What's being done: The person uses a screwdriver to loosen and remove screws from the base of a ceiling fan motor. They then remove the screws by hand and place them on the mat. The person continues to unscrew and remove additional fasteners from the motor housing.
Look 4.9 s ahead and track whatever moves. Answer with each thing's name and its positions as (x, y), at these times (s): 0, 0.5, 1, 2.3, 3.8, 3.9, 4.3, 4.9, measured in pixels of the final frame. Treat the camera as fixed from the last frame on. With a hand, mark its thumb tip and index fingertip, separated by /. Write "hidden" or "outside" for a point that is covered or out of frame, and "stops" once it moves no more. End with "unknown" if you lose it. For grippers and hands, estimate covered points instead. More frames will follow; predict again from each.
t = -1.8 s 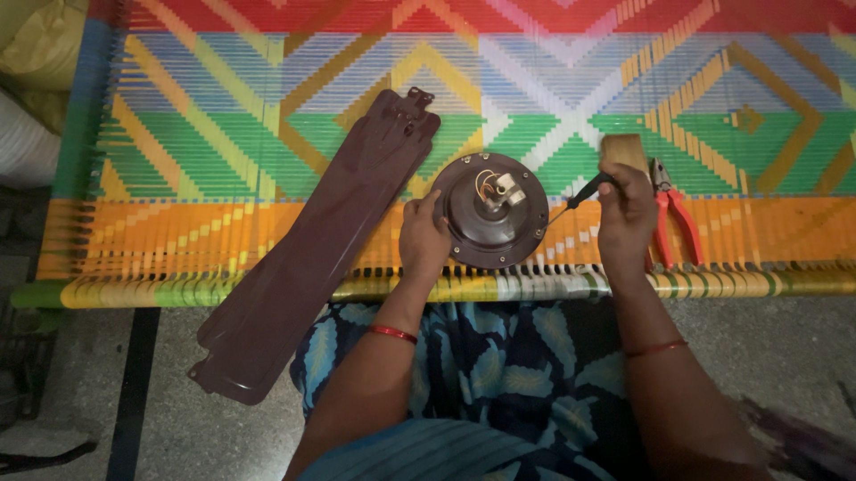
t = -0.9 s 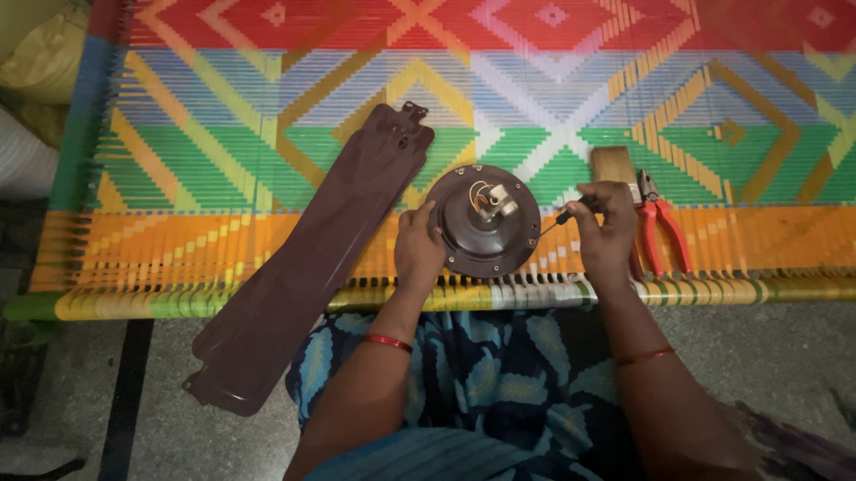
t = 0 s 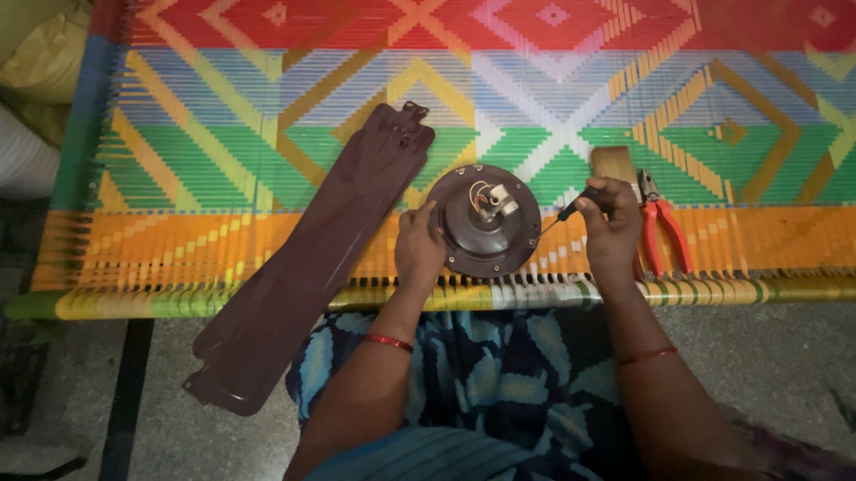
right hand: (579, 201)/(593, 184) (574, 202)/(591, 189) (570, 203)/(583, 181) (569, 203)/(581, 182) (576, 200)/(580, 182) (576, 202)/(581, 177) (577, 201)/(584, 183) (560, 207)/(571, 188)

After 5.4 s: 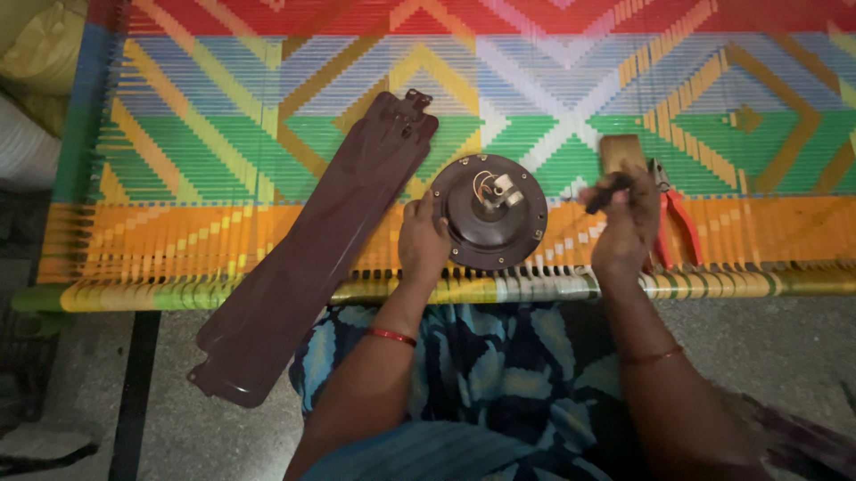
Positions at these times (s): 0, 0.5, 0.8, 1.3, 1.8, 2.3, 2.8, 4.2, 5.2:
black-handled screwdriver: (595, 203) (547, 226) hidden hidden hidden hidden hidden (594, 200) (596, 194)
left hand: (442, 219)/(427, 189) (443, 220)/(428, 189) (444, 219)/(429, 189) (442, 220)/(427, 190) (443, 219)/(429, 188) (444, 219)/(429, 189) (443, 221)/(429, 189) (436, 222)/(431, 202) (441, 213)/(438, 217)
right hand: (616, 193)/(628, 167) (530, 238)/(546, 224) (532, 235)/(541, 224) (536, 241)/(537, 218) (541, 236)/(537, 215) (532, 226)/(538, 222) (534, 224)/(531, 226) (590, 196)/(591, 197) (584, 199)/(594, 191)

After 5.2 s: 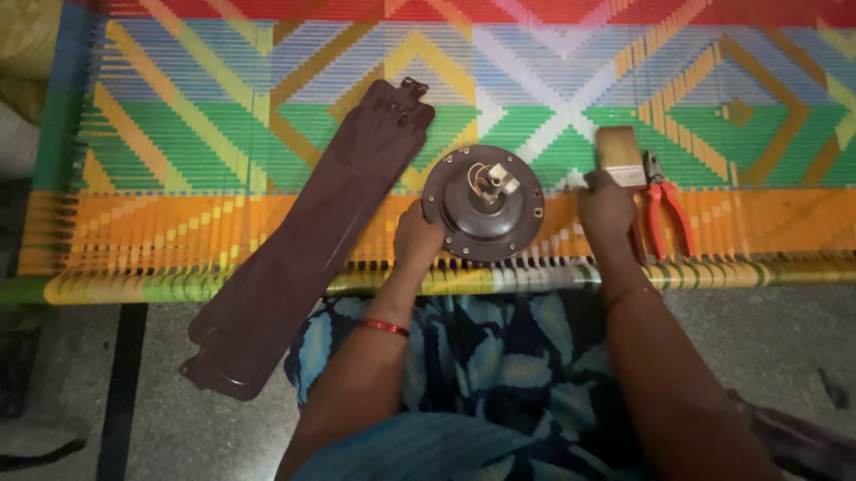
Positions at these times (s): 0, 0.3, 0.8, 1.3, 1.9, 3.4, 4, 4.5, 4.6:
black-handled screwdriver: (590, 183) (594, 183) (575, 203) (531, 225) (520, 230) (541, 233) (547, 234) (534, 240) (534, 246)
left hand: (435, 202)/(431, 206) (431, 209)/(423, 188) (437, 212)/(425, 212) (433, 201)/(428, 191) (435, 206)/(428, 194) (429, 244)/(421, 216) (462, 277)/(460, 250) (452, 284)/(455, 251) (450, 280)/(454, 250)
right hand: (578, 188)/(588, 180) (581, 182)/(603, 189) (554, 199)/(554, 199) (507, 234)/(512, 231) (499, 238)/(505, 220) (533, 235)/(548, 204) (544, 228)/(547, 209) (524, 249)/(531, 227) (527, 244)/(532, 232)

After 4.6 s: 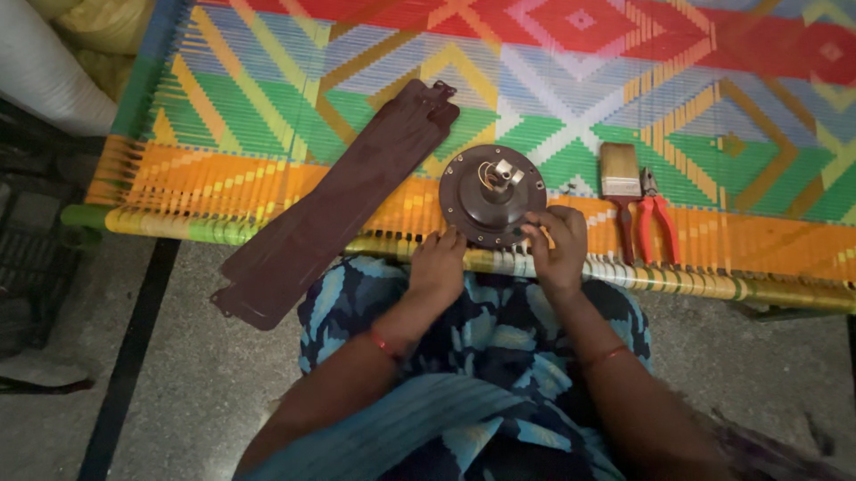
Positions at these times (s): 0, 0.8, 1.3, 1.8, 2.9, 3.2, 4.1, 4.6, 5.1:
left hand: (453, 261)/(461, 235) (455, 239)/(457, 218) (455, 241)/(459, 215) (454, 240)/(459, 215) (478, 257)/(459, 210) stops
right hand: (527, 226)/(532, 215) (534, 225)/(536, 209) (523, 240)/(530, 224) (544, 234)/(538, 221) (537, 222)/(547, 206) (549, 216)/(549, 201) (532, 221)/(539, 201) (535, 221)/(533, 206) (520, 225)/(526, 219)

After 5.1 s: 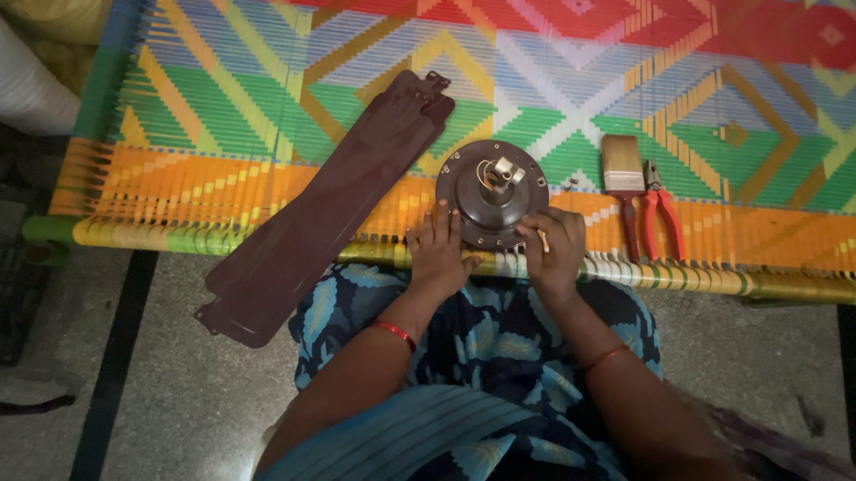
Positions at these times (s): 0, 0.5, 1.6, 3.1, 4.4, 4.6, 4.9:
left hand: (480, 258)/(455, 209) (481, 259)/(454, 210) (481, 257)/(456, 206) (473, 258)/(461, 214) (472, 242)/(467, 231) (472, 242)/(471, 230) (479, 245)/(483, 231)
right hand: (522, 226)/(529, 220) (529, 228)/(532, 215) (534, 228)/(534, 214) (541, 241)/(538, 223) (539, 237)/(533, 219) stops

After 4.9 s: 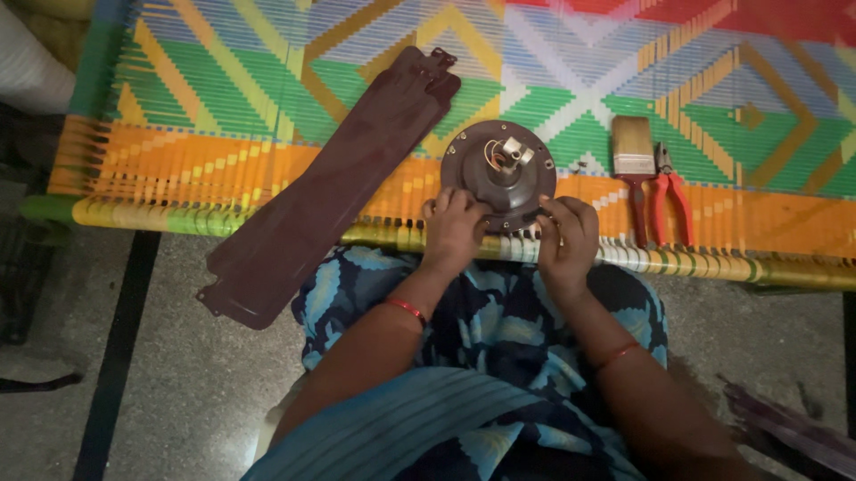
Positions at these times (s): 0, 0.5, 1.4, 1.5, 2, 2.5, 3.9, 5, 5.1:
black-handled screwdriver: (536, 216) (527, 218) (530, 222) (531, 220) (531, 218) (526, 215) (578, 205) (627, 172) (634, 168)
left hand: (485, 226)/(490, 211) (497, 237)/(512, 221) (501, 232)/(507, 222) (501, 232)/(507, 222) (502, 231)/(509, 220) (507, 230)/(506, 219) (497, 203)/(500, 200) (443, 194)/(442, 181) (442, 193)/(440, 181)
right hand: (542, 217)/(544, 200) (529, 223)/(539, 204) (532, 221)/(540, 211) (539, 219)/(544, 202) (535, 219)/(542, 195) (530, 220)/(535, 199) (562, 198)/(565, 197) (613, 173)/(634, 153) (626, 178)/(654, 151)

